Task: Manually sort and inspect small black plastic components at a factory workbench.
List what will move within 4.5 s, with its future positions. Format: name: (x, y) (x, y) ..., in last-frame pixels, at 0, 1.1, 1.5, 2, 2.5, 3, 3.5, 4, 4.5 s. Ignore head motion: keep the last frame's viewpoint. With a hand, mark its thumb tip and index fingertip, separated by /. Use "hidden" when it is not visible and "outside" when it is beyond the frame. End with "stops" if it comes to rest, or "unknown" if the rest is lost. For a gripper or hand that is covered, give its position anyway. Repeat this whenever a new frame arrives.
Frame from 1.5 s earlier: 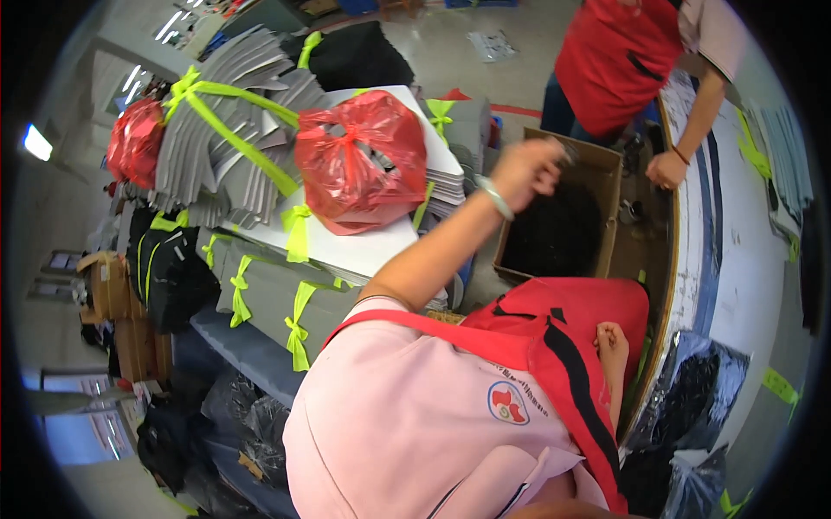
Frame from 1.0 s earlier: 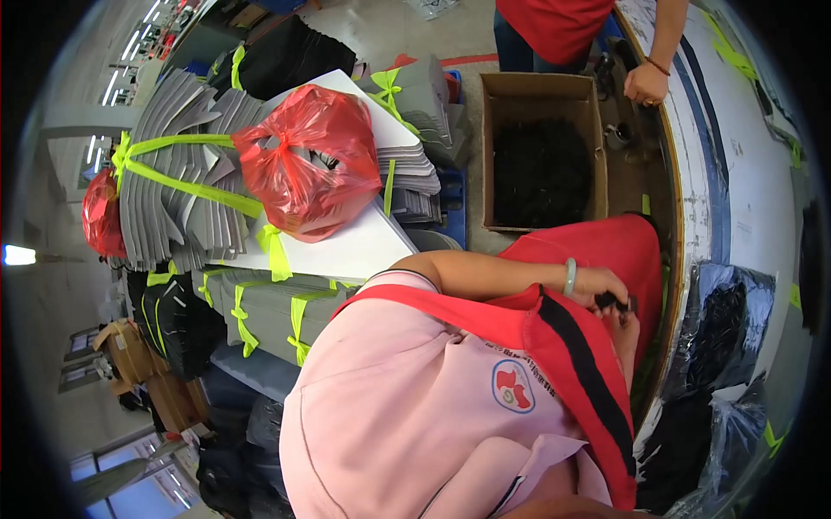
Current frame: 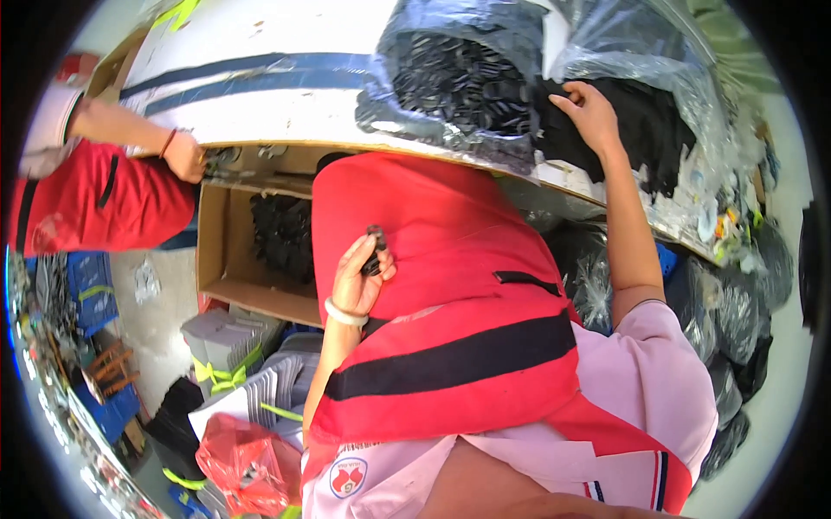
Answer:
first handful of black plastic buckles: (374, 252) (353, 220) (333, 264) (332, 265) (331, 265) (333, 320) (321, 305) (309, 290) (298, 275)
short black webbing strap: hidden (355, 198) (367, 251) (369, 249) (356, 244) (351, 253) (353, 262) (358, 252) (354, 240)
left hand: (369, 240)/(378, 241) (360, 232)/(368, 227) (326, 267)/(334, 265) (318, 356)/(320, 357) (334, 255)/(335, 248) (325, 316)/(336, 310) (369, 326)/(373, 329) (344, 286)/(350, 283) (297, 276)/(300, 272)
right hand: (557, 99)/(567, 92) (357, 221)/(337, 189) (382, 253)/(379, 255) (369, 249)/(377, 253) (360, 239)/(366, 239) (338, 257)/(342, 256) (340, 265)/(345, 265) (336, 251)/(344, 252) (330, 239)/(338, 241)

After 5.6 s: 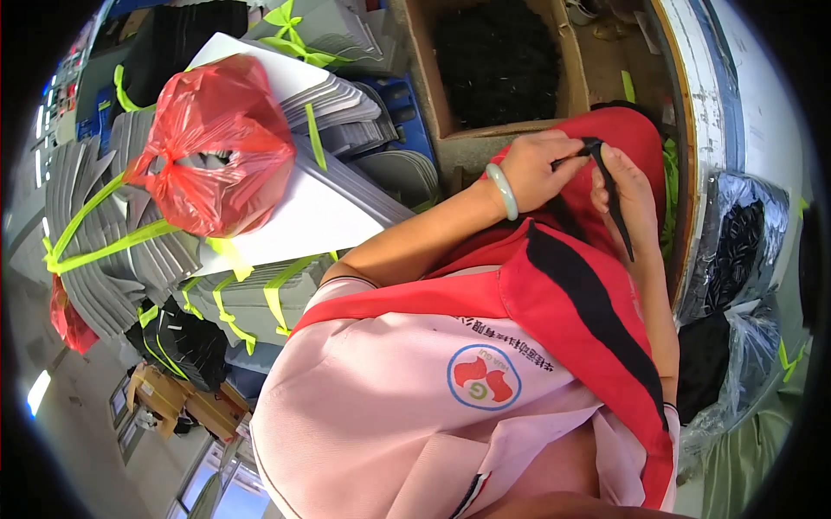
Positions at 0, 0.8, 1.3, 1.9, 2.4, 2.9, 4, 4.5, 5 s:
first handful of black plastic buckles: (580, 149) (558, 160) (576, 139) (583, 164) (577, 185) (487, 107) (579, 154) (583, 139) (570, 141)
short black webbing strap: (613, 197) (579, 194) (588, 163) (590, 162) (592, 170) hidden hidden hidden hidden
left hand: (578, 160)/(582, 150) (563, 140)/(571, 149) (585, 138)/(587, 139) (579, 166)/(592, 162) (573, 187)/(589, 186) (509, 106)/(514, 84) (590, 169)/(586, 165) (579, 132)/(580, 127) (569, 146)/(573, 143)
right hand: (608, 150)/(595, 160) (582, 168)/(579, 159) (600, 166)/(600, 173) (607, 165)/(594, 166) (609, 160)/(609, 160) (580, 148)/(575, 137) (599, 163)/(592, 163) (605, 165)/(598, 161) (718, 267)/(720, 262)

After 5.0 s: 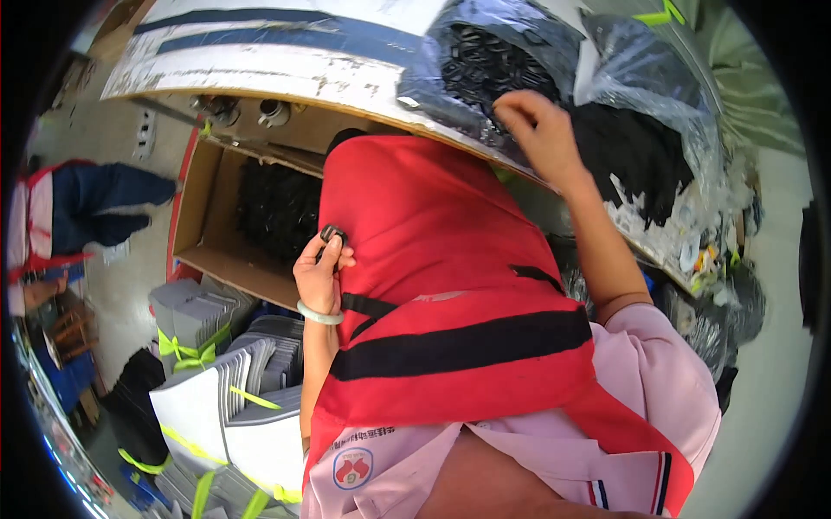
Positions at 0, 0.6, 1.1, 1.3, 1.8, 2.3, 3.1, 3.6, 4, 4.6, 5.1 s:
first handful of black plastic buckles: (332, 236) (337, 234) (358, 220) (367, 216) (349, 237) (331, 245) (342, 234) (352, 221) (351, 217) (344, 236) (347, 238)
short black webbing strap: hidden hidden hidden hidden (369, 219) (383, 235) (388, 234) (403, 216) (362, 219) (369, 235) (350, 235)
left hand: (334, 240)/(336, 233) (343, 236)/(351, 241) (355, 226)/(367, 232) (367, 221)/(375, 221) (365, 230)/(368, 227) (343, 239)/(344, 233) (348, 241)/(341, 234) (343, 234)/(351, 225) (343, 222)/(352, 219) (350, 237)/(349, 227) (350, 244)/(346, 232)
right hand: (506, 114)/(503, 107) (595, 128)/(594, 122) (611, 101)/(611, 97) (654, 70)/(649, 70) (379, 217)/(381, 225) (374, 229)/(385, 239) (357, 218)/(359, 228) (363, 203)/(358, 207) (362, 215)/(354, 212) (363, 224)/(374, 226) (360, 221)/(353, 213)

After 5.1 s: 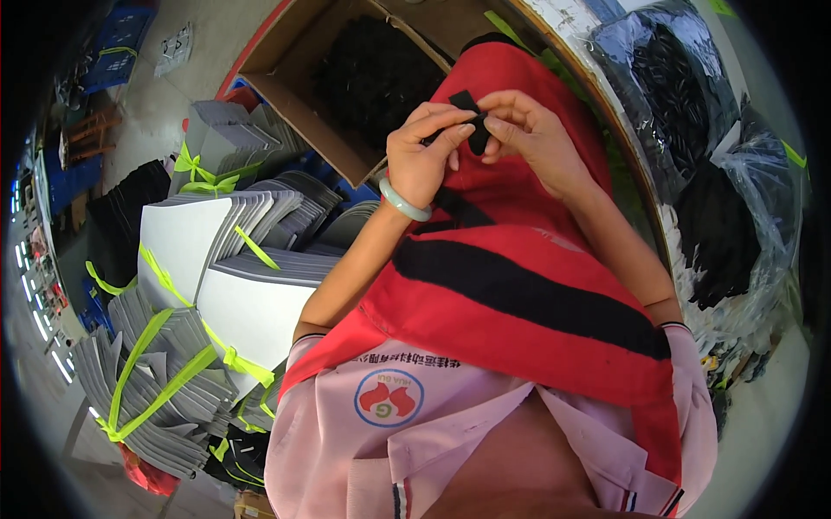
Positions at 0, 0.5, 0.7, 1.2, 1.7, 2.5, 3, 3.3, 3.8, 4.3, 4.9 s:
first handful of black plastic buckles: (467, 123) (477, 147) (473, 150) (397, 118) (476, 137) (481, 164) (491, 145) (508, 133) (507, 125) (516, 126) (481, 110)
short black webbing strap: (473, 122) (481, 141) (481, 136) hidden hidden hidden hidden hidden hidden hidden hidden
short black webbing strap: hidden hidden hidden hidden hidden hidden hidden hidden (547, 167) (545, 156) (496, 132)
left hand: (467, 131)/(471, 117) (474, 153)/(483, 143) (468, 155)/(478, 146) (392, 118)/(394, 98) (472, 127)/(477, 113) (481, 153)/(494, 146) (485, 148)/(494, 139) (504, 137)/(506, 140) (503, 136)/(503, 131) (514, 142)/(512, 128) (472, 113)/(480, 113)
right hand: (494, 115)/(486, 104) (495, 118)/(490, 117) (490, 111)/(495, 107) (471, 127)/(464, 122) (483, 131)/(483, 132) (536, 174)/(534, 160) (722, 183)/(728, 182) (658, 143)/(650, 139) (534, 129)/(529, 145) (536, 116)/(525, 118) (505, 125)/(506, 129)

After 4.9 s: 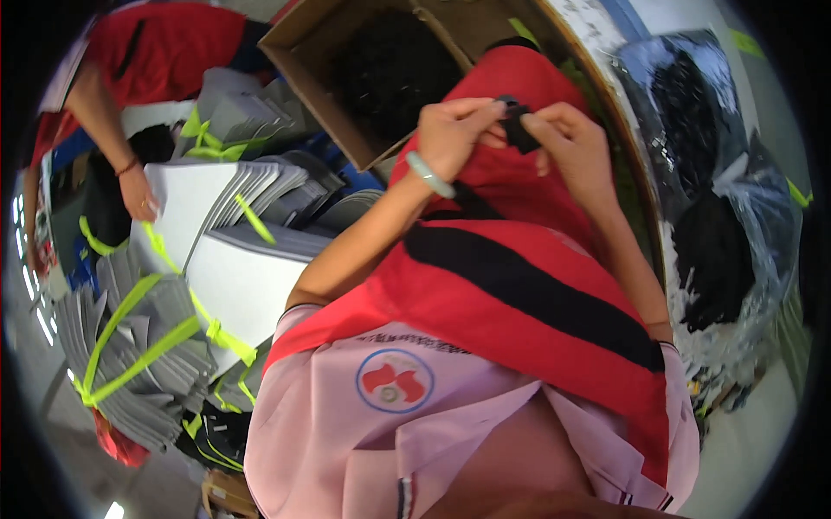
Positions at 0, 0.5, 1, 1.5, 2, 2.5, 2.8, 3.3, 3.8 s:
first handful of black plastic buckles: (506, 106) (511, 120) (518, 150) (513, 156) hidden hidden hidden hidden hidden
second handful of black plastic buckles: hidden hidden hidden hidden hidden hidden hidden (641, 127) (533, 143)
left hand: (498, 107)/(505, 109) (503, 128)/(509, 115) (507, 154)/(515, 145) (500, 159)/(510, 149) (418, 88)/(419, 60) (682, 152)/(690, 114) (679, 130)/(684, 118) (667, 142)/(662, 130) (557, 126)/(565, 132)
right hand: (530, 123)/(529, 127) (539, 113)/(532, 120) (537, 122)/(532, 122) (526, 120)/(527, 119) (494, 134)/(490, 127) (541, 164)/(536, 145) (541, 157)/(540, 135) (624, 125)/(610, 121) (600, 125)/(596, 109)

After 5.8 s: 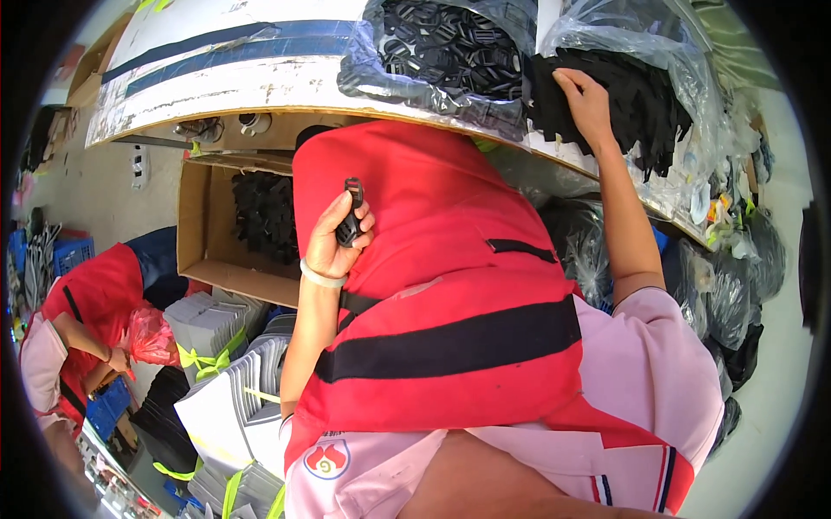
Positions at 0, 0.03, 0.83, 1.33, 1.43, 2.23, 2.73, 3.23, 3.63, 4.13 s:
second handful of black plastic buckles: (351, 215) (353, 215) (380, 193) (319, 212) (317, 212) (319, 208) (337, 228) (334, 223) (333, 224) (353, 243)
short black webbing strap: hidden hidden (426, 197) (381, 170) (373, 200) (365, 200) (364, 214) stops
left hand: (341, 196)/(354, 198) (344, 196)/(357, 198) (377, 176)/(385, 169) (315, 195)/(326, 188) (311, 199)/(324, 193) (327, 201)/(319, 189) (325, 202)/(336, 197) (328, 202)/(325, 194) (337, 207)/(329, 197) (366, 245)/(361, 230)
right hand: (554, 78)/(555, 74) (557, 75)/(557, 72) (396, 175)/(388, 177) (379, 164)/(377, 168) (353, 185)/(355, 191) (335, 182)/(336, 190) (342, 194)/(339, 193) (357, 208)/(372, 210) (350, 188)/(359, 194) (355, 189)/(354, 191)

